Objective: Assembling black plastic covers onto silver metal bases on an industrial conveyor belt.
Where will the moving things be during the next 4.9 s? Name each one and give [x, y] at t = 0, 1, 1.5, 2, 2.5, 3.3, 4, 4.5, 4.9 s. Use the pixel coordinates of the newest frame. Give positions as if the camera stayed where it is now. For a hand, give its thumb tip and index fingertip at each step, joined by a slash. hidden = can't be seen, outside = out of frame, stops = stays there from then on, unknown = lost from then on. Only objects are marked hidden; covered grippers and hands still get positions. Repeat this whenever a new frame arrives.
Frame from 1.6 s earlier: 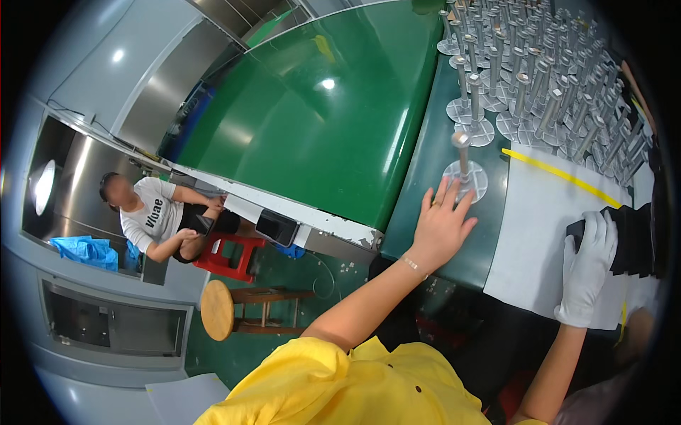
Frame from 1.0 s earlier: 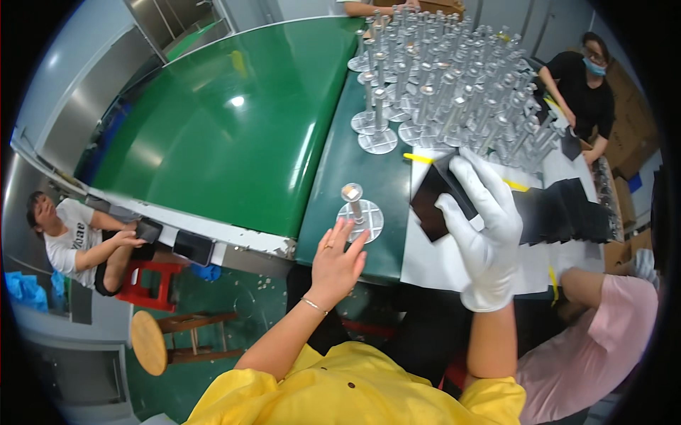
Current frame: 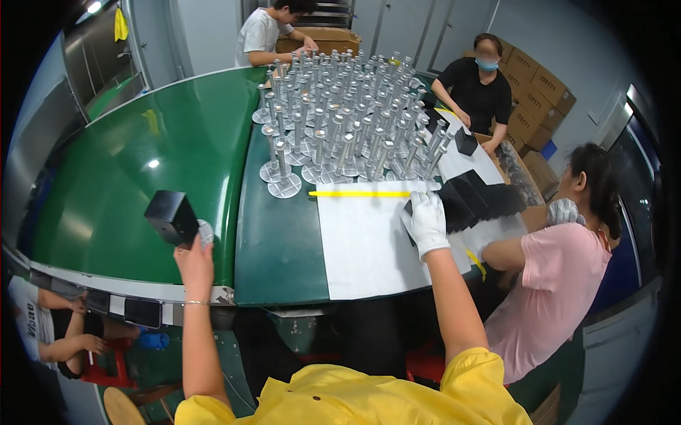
black plastic cover: [172, 218] [85, 232] stops
silver stand with round base: [201, 233] [110, 244] stops
black plastic cover: [415, 221] [311, 221] [253, 208] [189, 215] [108, 226] stops
silver stand with round base: [283, 182] [277, 235] [243, 236] [212, 237] [129, 248] stops
black plastic cover: hidden [432, 213] [432, 213] [432, 213] [439, 210] [363, 226] [273, 216] [180, 216] [135, 227]
silver stand with round base: hidden [269, 168] [269, 168] [269, 168] [269, 168] [282, 236] [237, 236] [208, 236] [161, 244]
black plastic cover: hidden hidden hidden hidden hidden [434, 213] [434, 213] [434, 213] [418, 178]
left hand: [208, 246]/[197, 233] [291, 273]/[287, 250] [293, 262]/[287, 243] [216, 246]/[207, 239] [266, 245]/[255, 224] [294, 280]/[294, 257] [292, 268]/[283, 250] [226, 243]/[217, 238] [242, 261]/[226, 251]
right hand: [404, 211]/[413, 194] [345, 224]/[350, 190] [267, 229]/[255, 205] [440, 178]/[450, 166] [444, 193]/[447, 178] [370, 239]/[372, 207] [269, 239]/[257, 216] [466, 176]/[470, 154] [420, 177]/[438, 169]

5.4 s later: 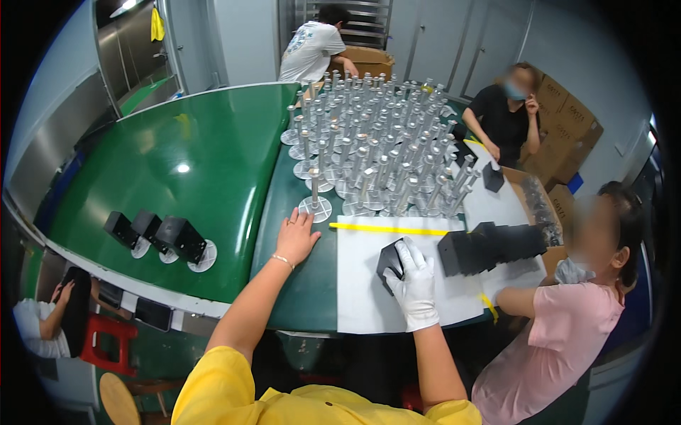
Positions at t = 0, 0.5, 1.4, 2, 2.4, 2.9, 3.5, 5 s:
black plastic cover: [393, 263] [270, 252] [212, 238] [187, 241] stops
silver stand with round base: [315, 206] [281, 282] [231, 264] [171, 262] stops
black plastic cover: [452, 254] [452, 254] [452, 254] [432, 260] [417, 263] [354, 251] [285, 257] [178, 238]
silver stand with round base: hidden hidden hidden hidden [334, 207] [296, 275] [298, 278] [196, 261]
black plastic cover: hidden hidden hidden hidden hidden hidden [459, 262] [471, 235]
left hand: [319, 235]/[312, 215] [309, 312]/[302, 289] [242, 267]/[238, 270] [356, 254]/[352, 234] [354, 227]/[347, 209] [310, 307]/[307, 284] [317, 291]/[312, 280] [389, 231]/[391, 213]
right hand: [390, 273]/[400, 244] [324, 249]/[327, 212] [339, 290]/[350, 268] [452, 246]/[457, 233] [428, 255]/[437, 235] [378, 244]/[385, 213] [289, 271]/[286, 241] [435, 249]/[451, 232]

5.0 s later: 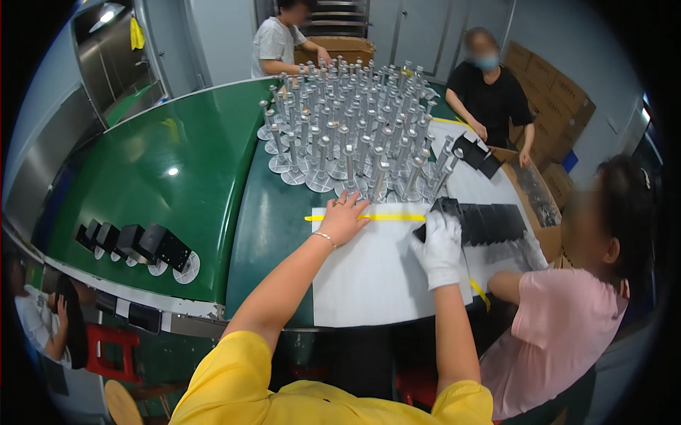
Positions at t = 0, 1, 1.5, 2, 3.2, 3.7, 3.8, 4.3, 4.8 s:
black plastic cover: [438, 220] [155, 268] [236, 253] [183, 243] [141, 247] stops
silver stand with round base: [350, 188] [235, 277] [254, 278] [206, 262] [164, 266] stops
black plastic cover: hidden [400, 216] [400, 216] [416, 216] [223, 233] [227, 245] [245, 238] [176, 231] [154, 235]
silver stand with round base: hidden hidden hidden hidden [250, 264] [256, 266] [257, 266] [198, 253] [171, 260]
black plastic cover: hidden hidden hidden hidden [327, 246] [327, 246] [327, 246] [358, 223] [353, 256]
left hand: [366, 220]/[366, 202] [292, 305]/[289, 286] [273, 278]/[266, 272] [222, 275]/[209, 259] [282, 292]/[278, 271] [279, 272]/[277, 259] [269, 273]/[256, 265] [206, 264]/[197, 252] [356, 217]/[360, 208]
right hand: [414, 236]/[430, 217] [253, 264]/[236, 236] [272, 252]/[278, 214] [394, 204]/[411, 193] [258, 225]/[250, 186] [236, 262]/[230, 228] [264, 240]/[272, 207] [338, 221]/[363, 199] [344, 283]/[356, 252]

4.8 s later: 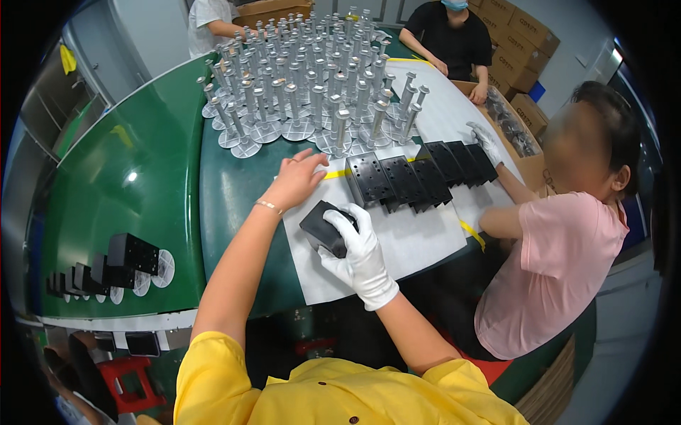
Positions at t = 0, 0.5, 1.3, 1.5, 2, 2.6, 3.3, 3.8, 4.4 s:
black plastic cover: [327, 227] [317, 243] [164, 322] [213, 248] [135, 264] [113, 272] stops
silver stand with round base: hidden [233, 187] [237, 253] [239, 269] [166, 271] [142, 284] stops
black plastic cover: [366, 180] [366, 180] [366, 180] [366, 180] [367, 183] [320, 195] [206, 263] [190, 242] [127, 268]
silver stand with round base: hidden hidden hidden hidden [247, 143] [235, 165] [250, 271] [220, 255] [157, 277]
black plastic cover: hidden hidden hidden hidden hidden [391, 185] [391, 185] [372, 193] [348, 202]
left hand: [323, 176]/[325, 165] [245, 207]/[237, 194] [276, 275]/[269, 262] [263, 263]/[251, 266] [196, 279]/[175, 265] [258, 194]/[242, 174] [280, 291]/[265, 268] [228, 265]/[215, 261] [291, 213]/[288, 188]
right hand: [326, 250]/[330, 215] [320, 246]/[319, 208] [233, 267]/[217, 243] [293, 169]/[306, 145] [353, 173]/[349, 162] [330, 209]/[328, 178] [235, 261]/[217, 238] [327, 181]/[334, 157] [340, 210]/[350, 184]

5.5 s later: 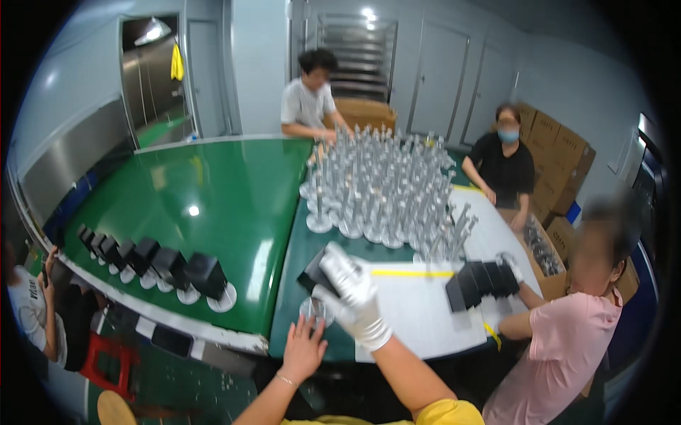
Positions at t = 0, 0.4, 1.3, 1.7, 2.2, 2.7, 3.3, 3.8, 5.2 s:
black plastic cover: [321, 273] [312, 292] [206, 273] stops
silver stand with round base: [316, 310] [285, 306] [221, 292] stops
black plastic cover: [460, 293] [460, 293] [460, 293] [460, 293] [460, 293] [460, 293] [460, 293] [460, 293] [393, 289]
left hand: [325, 344]/[321, 322] [330, 330]/[323, 313] [299, 357]/[293, 357] outside/[329, 424] [337, 388]/[337, 382] [350, 404]/[343, 407] [368, 381]/[369, 390] [370, 299]/[371, 298] [348, 351]/[343, 327]
right hand: [322, 291]/[326, 260] [308, 307]/[305, 282] [361, 326]/[366, 311] [329, 304]/[343, 310] [337, 318]/[343, 322] [327, 306]/[333, 312] outside [360, 364]/[349, 348] [399, 289]/[410, 258]

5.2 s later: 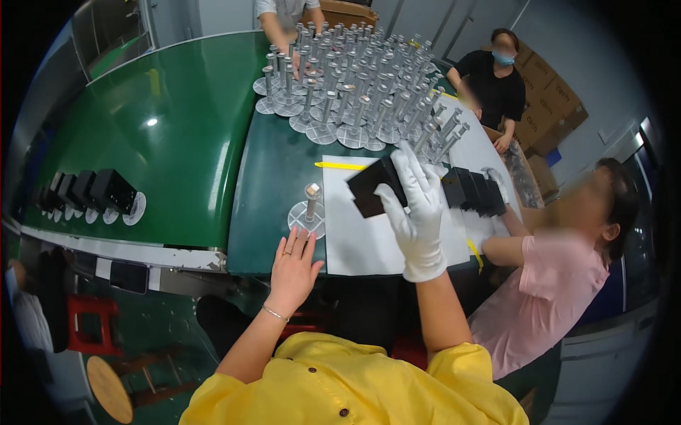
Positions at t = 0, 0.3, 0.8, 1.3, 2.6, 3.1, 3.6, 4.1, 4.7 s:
black plastic cover: [376, 188] [318, 193] [235, 172] [146, 180] stops
silver stand with round base: [309, 217] [305, 223] [254, 202] [160, 202] stops
black plastic cover: [455, 188] [455, 188] [466, 190] [438, 186] [280, 209] [213, 170] [150, 186] stops
silver stand with round base: hidden hidden hidden hidden [306, 233] [231, 200] [170, 208] stops
black plastic cover: hidden hidden hidden hidden [476, 196] [476, 196] [491, 196] [473, 190] [287, 170]
silver stand with round base: hidden hidden hidden hidden hidden hidden hidden [282, 151] [274, 217]
left hand: [320, 263]/[313, 234] [323, 263]/[315, 236] [249, 215]/[241, 214] [225, 214]/[216, 205] [314, 248]/[308, 229] [233, 215]/[222, 210] [237, 207]/[227, 198] [292, 182]/[283, 161] [282, 256]/[275, 232]
right hand: [381, 189]/[397, 151] [308, 206]/[307, 178] [450, 161]/[458, 157] [434, 177]/[446, 170] [290, 210]/[277, 184] [348, 231]/[359, 204] [469, 180]/[482, 171] [457, 183]/[468, 168] [295, 188]/[305, 140]

